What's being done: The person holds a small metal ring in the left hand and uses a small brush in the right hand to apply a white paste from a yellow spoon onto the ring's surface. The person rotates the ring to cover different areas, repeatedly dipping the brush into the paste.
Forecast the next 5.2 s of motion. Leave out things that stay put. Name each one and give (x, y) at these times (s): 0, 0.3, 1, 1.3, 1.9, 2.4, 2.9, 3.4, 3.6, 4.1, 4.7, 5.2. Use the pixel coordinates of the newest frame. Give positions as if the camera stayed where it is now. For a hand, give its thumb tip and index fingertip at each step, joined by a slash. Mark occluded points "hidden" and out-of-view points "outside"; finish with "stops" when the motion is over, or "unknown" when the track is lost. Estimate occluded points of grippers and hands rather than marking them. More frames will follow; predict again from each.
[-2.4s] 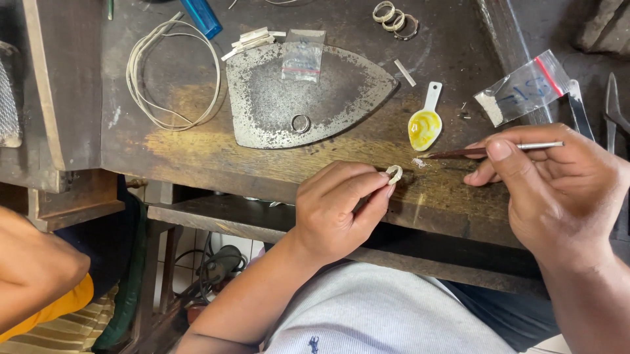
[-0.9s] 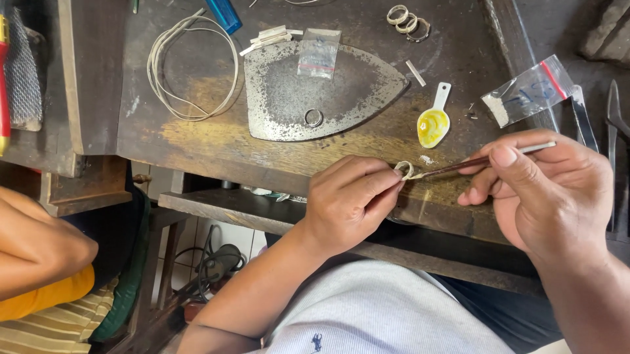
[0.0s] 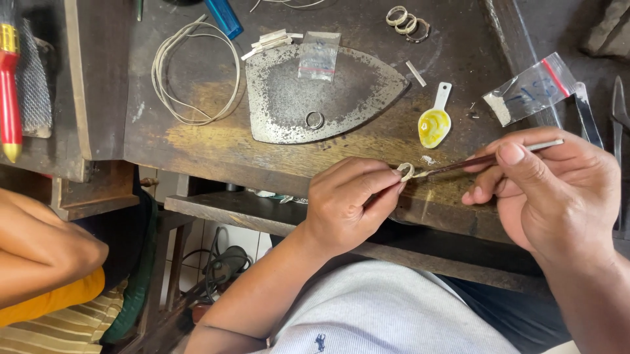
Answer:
small pale patterned metal ring: (405, 172) (404, 173) (404, 172) (404, 172) (404, 172) (403, 171) (393, 170) (369, 160) (366, 166) (359, 170) (391, 153) (389, 153)
thin brown brush with silver end: (488, 158) (482, 162) (482, 162) (482, 162) (483, 161) (483, 162) (519, 147) (517, 145) (514, 147) (509, 144) (517, 161) (512, 172)
left hand: (401, 178)/(397, 178) (400, 180)/(395, 180) (400, 180)/(395, 180) (400, 179)/(395, 179) (402, 181)/(395, 178) (402, 182)/(395, 179) (391, 180)/(386, 176) (365, 175)/(363, 167) (362, 180)/(365, 172) (359, 178)/(366, 175) (384, 158)/(382, 153) (386, 164)/(385, 159)
right hand: (502, 148)/(491, 156) (495, 152)/(486, 162) (497, 153)/(486, 161) (496, 153)/(484, 161) (500, 153)/(485, 158) (497, 153)/(486, 158) (543, 137)/(529, 150) (531, 133)/(523, 144) (530, 137)/(522, 142) (529, 132)/(519, 140) (533, 159)/(524, 157) (523, 167)/(516, 164)

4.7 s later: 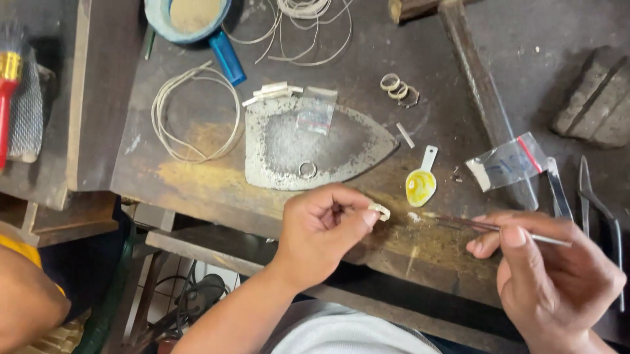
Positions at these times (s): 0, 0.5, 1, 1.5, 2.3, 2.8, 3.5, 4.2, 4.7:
small pale patterned metal ring: (380, 211) (378, 212) (384, 220) (387, 224) (387, 226) (387, 229) (391, 230) (391, 227) (378, 222)
thin brown brush with silver end: (497, 229) (492, 242) (481, 238) (478, 231) (475, 229) (473, 236) (496, 193) (486, 193) (482, 214)
left hand: (374, 216)/(372, 211) (375, 222)/(374, 217) (382, 228)/(379, 229) (384, 233)/(381, 235) (380, 229)/(379, 226) (381, 231)/(380, 230) (387, 231)/(383, 234) (386, 231)/(384, 231) (369, 227)/(370, 226)
right hand: (511, 230)/(503, 225) (502, 239)/(496, 233) (490, 230)/(486, 225) (488, 224)/(484, 219) (481, 224)/(479, 220) (482, 230)/(477, 221) (507, 187)/(498, 194) (494, 185)/(488, 192) (498, 207)/(483, 211)

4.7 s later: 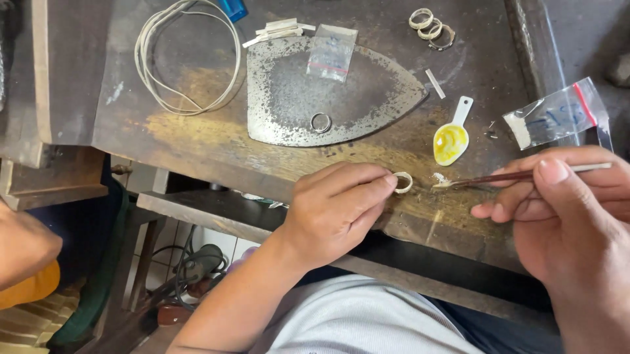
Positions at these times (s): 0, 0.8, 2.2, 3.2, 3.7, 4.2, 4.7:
thin brown brush with silver end: (520, 175) (488, 187) (531, 157) (472, 218) (472, 223) (533, 157) (529, 160)
left hand: (390, 188)/(392, 186) (389, 198)/(394, 195) (406, 188)/(406, 188) (390, 183)/(390, 184) (391, 181)/(390, 183) (391, 188)/(393, 192) (391, 185)/(393, 186)
right hand: (542, 166)/(521, 172) (505, 179)/(491, 185) (535, 148)/(530, 149) (474, 216)/(472, 207) (476, 221)/(476, 213) (539, 148)/(530, 154) (536, 150)/(529, 151)

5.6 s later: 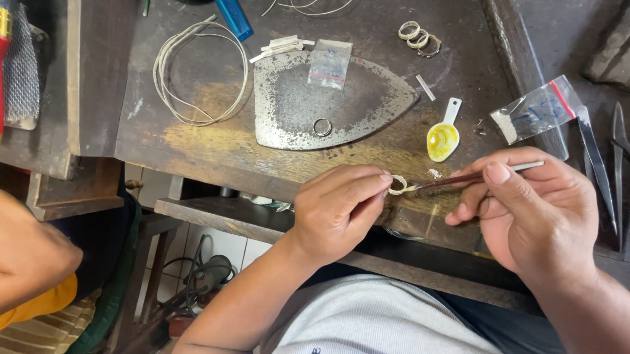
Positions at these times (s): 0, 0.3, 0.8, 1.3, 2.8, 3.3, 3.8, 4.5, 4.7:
small pale patterned metal ring: (397, 185) (396, 184) (398, 185) (397, 180) (421, 180) (405, 179) (406, 179) (406, 181) (400, 185)
thin brown brush with silver end: (474, 176) (477, 175) (473, 178) (502, 172) (496, 179) (492, 177) (487, 180) (519, 173) (520, 168)
left hand: (386, 184)/(389, 183) (387, 184)/(389, 183) (385, 184)/(391, 183) (393, 184)/(391, 186) (423, 188)/(420, 190) (409, 184)/(406, 188) (407, 185)/(404, 189) (398, 185)/(399, 188) (390, 185)/(391, 187)
right hand: (491, 169)/(474, 173) (493, 166)/(478, 171) (492, 172)/(474, 174) (533, 166)/(503, 168) (517, 169)/(504, 174) (510, 172)/(494, 174) (502, 175)/(486, 175) (532, 163)/(519, 173) (525, 157)/(518, 162)

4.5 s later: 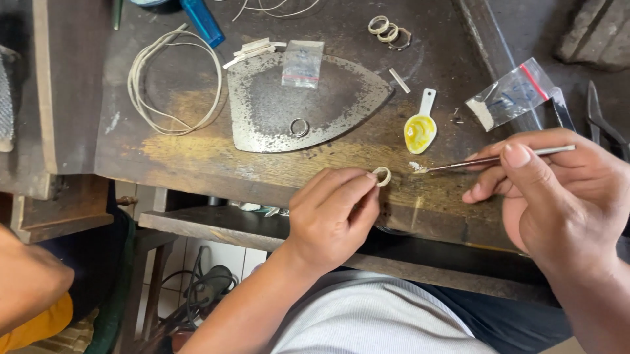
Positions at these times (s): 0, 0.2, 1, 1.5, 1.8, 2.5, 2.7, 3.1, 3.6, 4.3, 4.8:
thin brown brush with silver end: (494, 159) (496, 154) (492, 152) (491, 152) (492, 152) (497, 152) (496, 158) (474, 162) (470, 160) (471, 165) (472, 165)
right hand: (505, 147)/(495, 159) (499, 142)/(494, 149) (496, 137)/(490, 148) (496, 138)/(491, 146) (497, 138)/(492, 150) (502, 138)/(496, 149) (506, 144)/(499, 155) (487, 149)/(474, 159) (481, 150)/(471, 158) (484, 156)/(474, 159) (487, 158)/(474, 159)

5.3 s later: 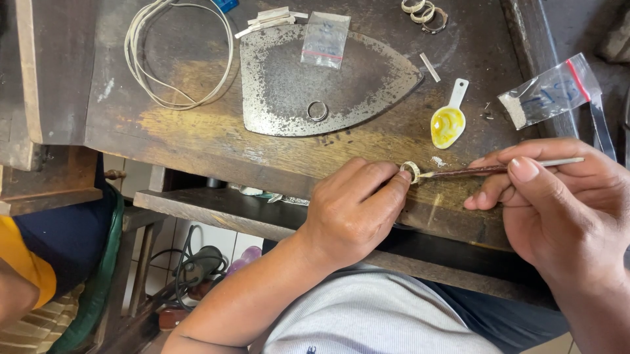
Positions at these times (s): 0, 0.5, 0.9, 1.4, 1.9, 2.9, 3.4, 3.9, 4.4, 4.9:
thin brown brush with silver end: (501, 168) (501, 169) (502, 168) (519, 166) (528, 153) (504, 169) stops
right hand: (515, 166)/(503, 160) (514, 168)/(507, 160) (517, 167)/(508, 162) (536, 160)/(520, 160) (534, 144)/(525, 148) (520, 163)/(507, 165) (510, 167)/(499, 166) (512, 165)/(499, 167) (513, 167)/(500, 166) (516, 170)/(504, 164)

